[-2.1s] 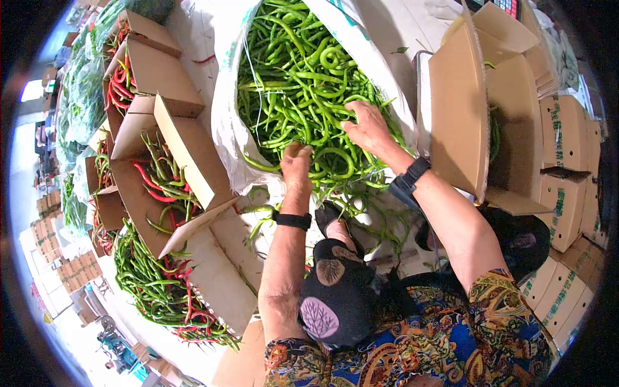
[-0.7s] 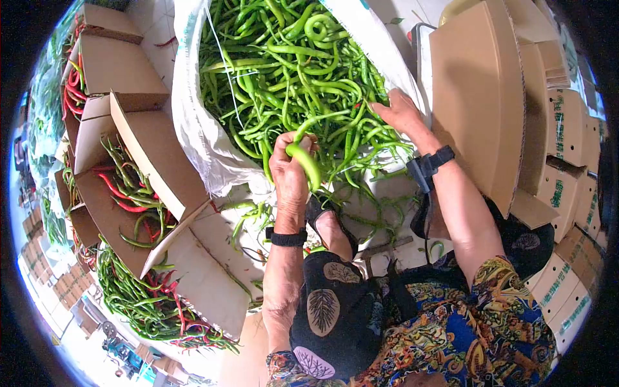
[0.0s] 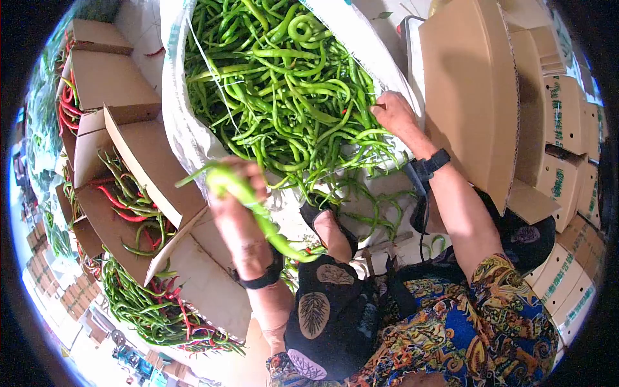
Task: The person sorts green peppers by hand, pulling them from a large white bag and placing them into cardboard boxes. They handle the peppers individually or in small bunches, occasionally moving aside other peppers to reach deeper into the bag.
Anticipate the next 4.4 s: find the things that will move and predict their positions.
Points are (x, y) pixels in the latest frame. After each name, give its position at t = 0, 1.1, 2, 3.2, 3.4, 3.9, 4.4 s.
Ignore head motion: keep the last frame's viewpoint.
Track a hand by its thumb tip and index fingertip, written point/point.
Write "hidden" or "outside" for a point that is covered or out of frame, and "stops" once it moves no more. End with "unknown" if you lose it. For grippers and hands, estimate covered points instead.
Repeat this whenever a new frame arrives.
bunch of green peppers: hidden (341, 129) (293, 151) outside outside (393, 353) (403, 305)
left hand: (237, 170)/(236, 157) (355, 136)/(316, 114) (312, 161)/(302, 135) outside/(155, 384) outside (432, 362)/(425, 327) (420, 313)/(417, 272)
right hand: (369, 108)/(380, 109) (351, 147)/(346, 136) (385, 156)/(375, 146) (457, 326)/(464, 314) outside (460, 323)/(455, 302) (515, 299)/(502, 287)

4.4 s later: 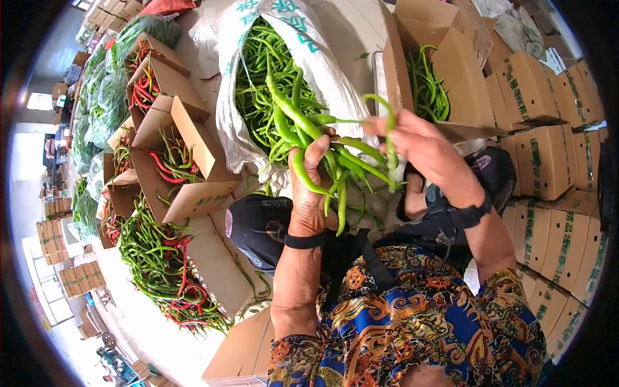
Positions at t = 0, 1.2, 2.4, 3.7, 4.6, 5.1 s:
bunch of green peppers: (319, 145) (315, 153) (313, 143) (310, 159) (312, 160) (319, 161)
bunch of straight green peppers: hidden hidden (340, 104) (365, 120) (367, 143) (383, 113)
left hand: (324, 139)/(326, 128) (313, 136)/(324, 130) (323, 125)/(313, 107) (319, 126)/(320, 125) (322, 125)/(324, 122) (311, 131)/(323, 113)
right hand: (395, 124)/(381, 122) (343, 101)/(333, 114) (321, 94)/(312, 103) (359, 98)/(339, 100) (353, 140)/(340, 125) (379, 101)/(368, 93)

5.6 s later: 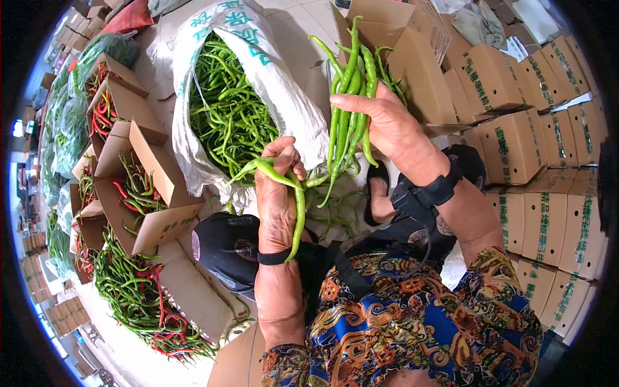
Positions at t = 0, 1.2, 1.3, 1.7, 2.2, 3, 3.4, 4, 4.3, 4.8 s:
large white bag of green peppers: (237, 104) (237, 104) (237, 104) (237, 104) (237, 104) (237, 104) (237, 104) (243, 118) (243, 116) (240, 111)
bunch of green peppers: (285, 181) (268, 197) (273, 195) (295, 183) (345, 175) hidden hidden hidden hidden hidden
bunch of straight green peppers: (350, 106) (384, 91) (384, 91) (384, 91) (384, 91) hidden hidden hidden hidden hidden
left hand: (291, 148)/(291, 142) (259, 164)/(271, 147) (266, 159)/(270, 149) (288, 166)/(286, 157) (298, 194)/(292, 168) (219, 197)/(220, 188) (229, 180)/(231, 175) (203, 161)/(189, 160) (190, 159)/(195, 158) (190, 158)/(184, 158)
right hand: (340, 99)/(336, 67) (339, 148)/(328, 164) (345, 153)/(332, 166) (326, 204)/(323, 184) (344, 152)/(325, 150) (375, 112)/(372, 94) (270, 159)/(267, 158) (301, 91)/(324, 79) (299, 86)/(316, 79) (297, 85)/(301, 91)

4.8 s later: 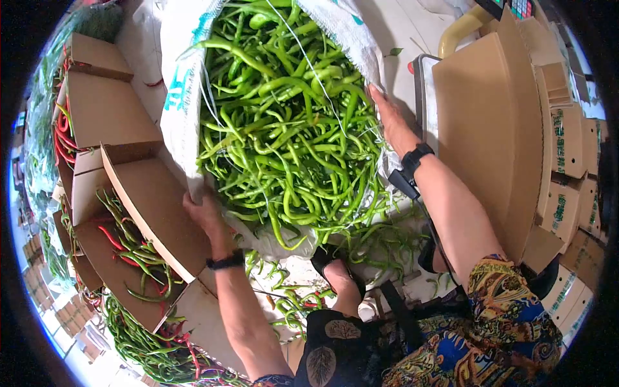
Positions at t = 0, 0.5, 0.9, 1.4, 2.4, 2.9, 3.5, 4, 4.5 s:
large white bag of green peppers: (282, 121) (290, 156) stops
thin white string: (311, 70) (300, 58) (384, 67) (424, 114) hidden hidden hidden hidden hidden
pale plastic string: (209, 95) (217, 88) (202, 122) (211, 99) hidden hidden hidden hidden hidden
curved green pepper: hidden hidden hidden hidden hidden hidden hidden (366, 243) (343, 242)
left hand: (201, 190)/(191, 186) (247, 112)/(217, 102) (198, 184)/(214, 192) (207, 225)/(199, 202) (356, 196)/(344, 176) (341, 262)/(346, 250) (356, 250)/(356, 241) (362, 265)/(361, 261) (354, 265)/(357, 255)
right hand: (373, 87)/(370, 93) (323, 125)/(321, 126) (421, 92)/(408, 97) (456, 154)/(448, 156) (427, 171)/(435, 151) (412, 211)/(405, 207) (420, 270)/(420, 257) (385, 255)/(381, 247) (371, 270)/(367, 272)

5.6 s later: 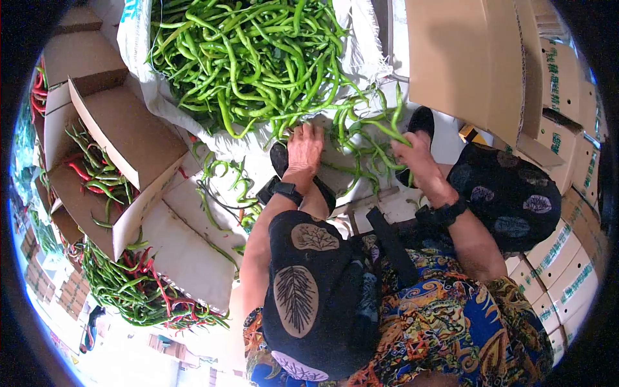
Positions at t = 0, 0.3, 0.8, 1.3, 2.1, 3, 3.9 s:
small bunch of green peppers: (395, 134) (398, 136) (395, 117) (313, 195) (580, 178) hidden hidden
long green pepper: hidden (349, 157) (234, 152) (218, 121) (583, 178) hidden hidden
left hand: (313, 142)/(314, 130) (333, 168)/(341, 156) (187, 132)/(212, 110) (162, 171)/(214, 68) (496, 282)/(555, 260) (250, 190)/(243, 169) (239, 83)/(219, 77)
right hand: (393, 143)/(394, 148) (394, 144)/(395, 151) (397, 137)/(389, 137) (291, 231)/(280, 185) (544, 261)/(535, 201) (572, 135)/(566, 99) (273, 35)/(267, 3)

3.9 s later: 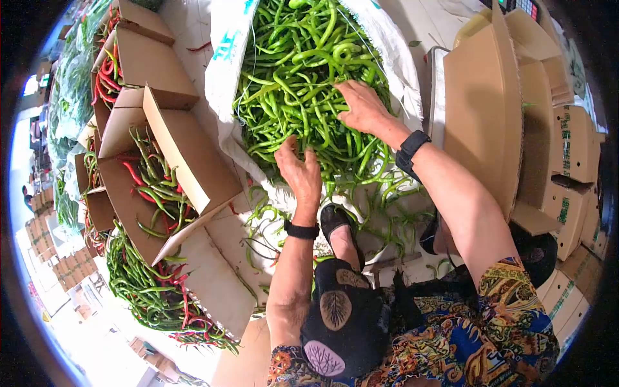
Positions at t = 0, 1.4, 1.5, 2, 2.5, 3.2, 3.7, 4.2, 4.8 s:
large bunch of green peppers: hidden (274, 126) (291, 119) (277, 141) (283, 142) outside (422, 378) (416, 344) (402, 315)
bent green pepper: hidden hidden hidden hidden hidden (500, 276) (497, 339) (499, 363) (441, 353)
left hand: (309, 150)/(293, 140) (308, 134)/(293, 120) (324, 136)/(309, 120) (302, 161)/(271, 111) (262, 133)/(255, 106) outside outside/(418, 359) (400, 364)/(423, 316) (383, 324)/(406, 286)
right hand: (342, 114)/(340, 83) (322, 145)/(304, 111) (329, 149)/(317, 105) (333, 194)/(317, 87) (389, 133)/(389, 107) (478, 329)/(432, 299) (466, 366)/(457, 343) (525, 352)/(512, 351) (445, 341)/(442, 318)

